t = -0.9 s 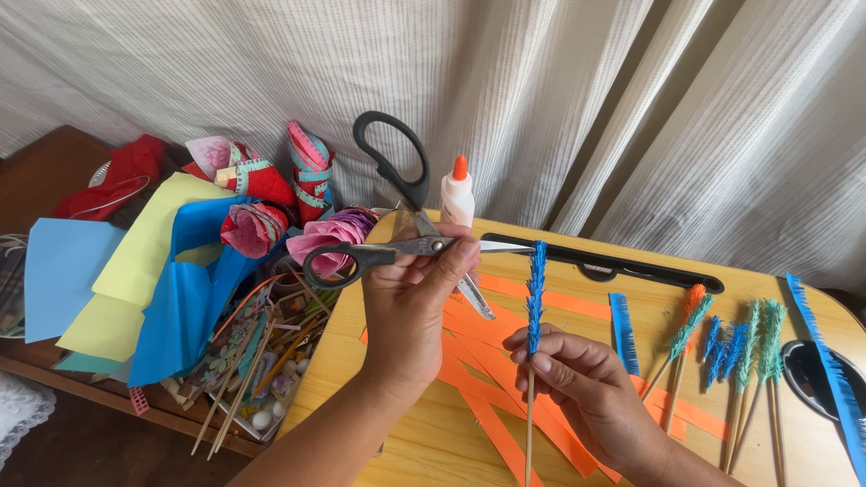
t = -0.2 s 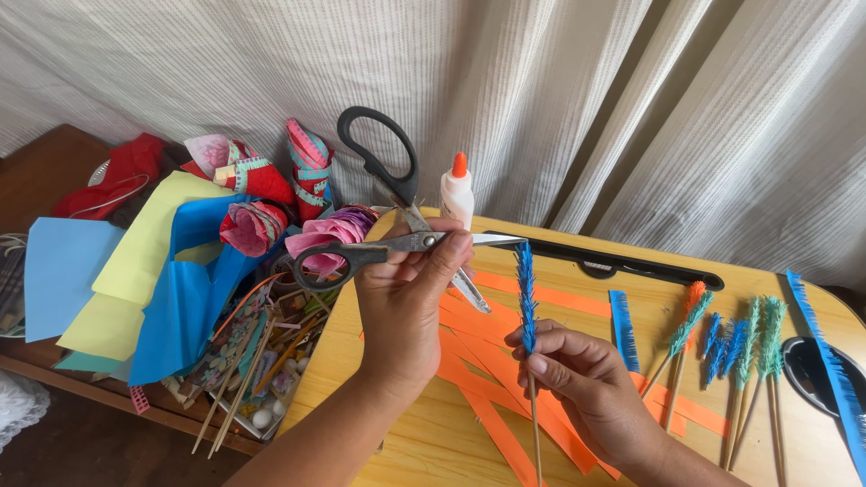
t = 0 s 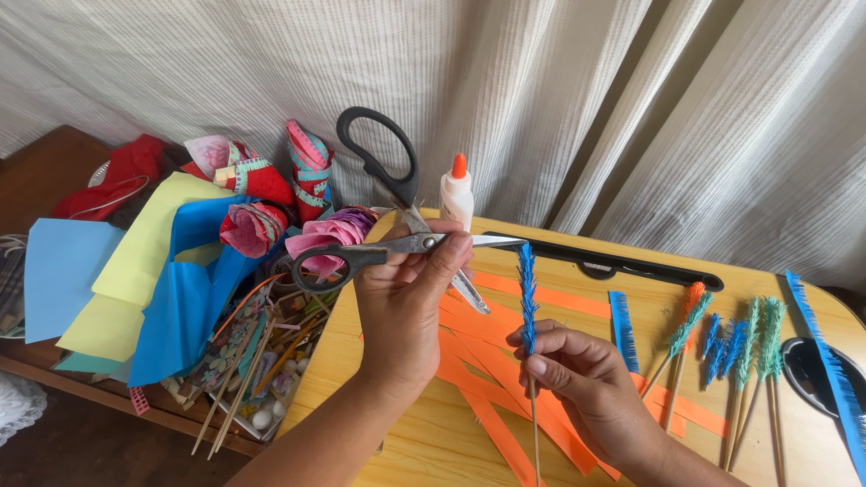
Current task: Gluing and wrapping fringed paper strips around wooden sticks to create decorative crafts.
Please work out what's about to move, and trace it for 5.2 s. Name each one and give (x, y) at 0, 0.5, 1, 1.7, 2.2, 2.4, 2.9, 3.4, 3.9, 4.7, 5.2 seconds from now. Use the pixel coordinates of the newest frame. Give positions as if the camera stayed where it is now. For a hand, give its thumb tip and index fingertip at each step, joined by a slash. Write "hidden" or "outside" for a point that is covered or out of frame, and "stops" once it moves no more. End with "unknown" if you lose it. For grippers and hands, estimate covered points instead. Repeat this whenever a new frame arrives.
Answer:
black-handled scissors: (426, 242) (430, 245) (435, 245) (457, 255) (458, 254) (467, 259) (465, 259) (491, 284) (498, 344) (515, 322) (515, 322)
wooden stick wrapped in blue fringed paper: (529, 338) (531, 338) (537, 335) (539, 333) (543, 330) (543, 331) (548, 328) (601, 301) (590, 310) stops
left hand: (460, 240)/(457, 231) (466, 245)/(462, 234) (470, 245)/(469, 238) (495, 259)/(495, 256) (495, 259)/(493, 252) (501, 267)/(499, 259) (500, 266)/(498, 260) (525, 287)/(509, 325) (508, 359)/(472, 359) (546, 388)/(539, 395) (538, 363)/(517, 368)
right hand: (531, 362)/(524, 354) (534, 359)/(527, 353) (542, 350)/(518, 349) (546, 345)/(524, 353) (549, 343)/(526, 350) (547, 344)/(529, 351) (553, 342)/(532, 350) (592, 320)/(569, 326) (586, 329)/(563, 330) (582, 334)/(556, 338) (618, 325)/(613, 274)

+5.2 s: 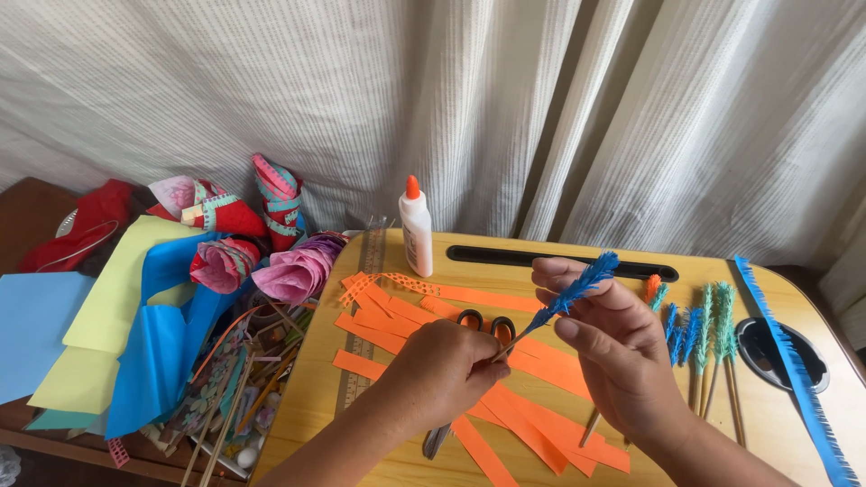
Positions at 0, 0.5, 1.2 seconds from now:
right hand: (563, 325)/(554, 277) (611, 299)/(560, 276) (566, 300)/(548, 287)

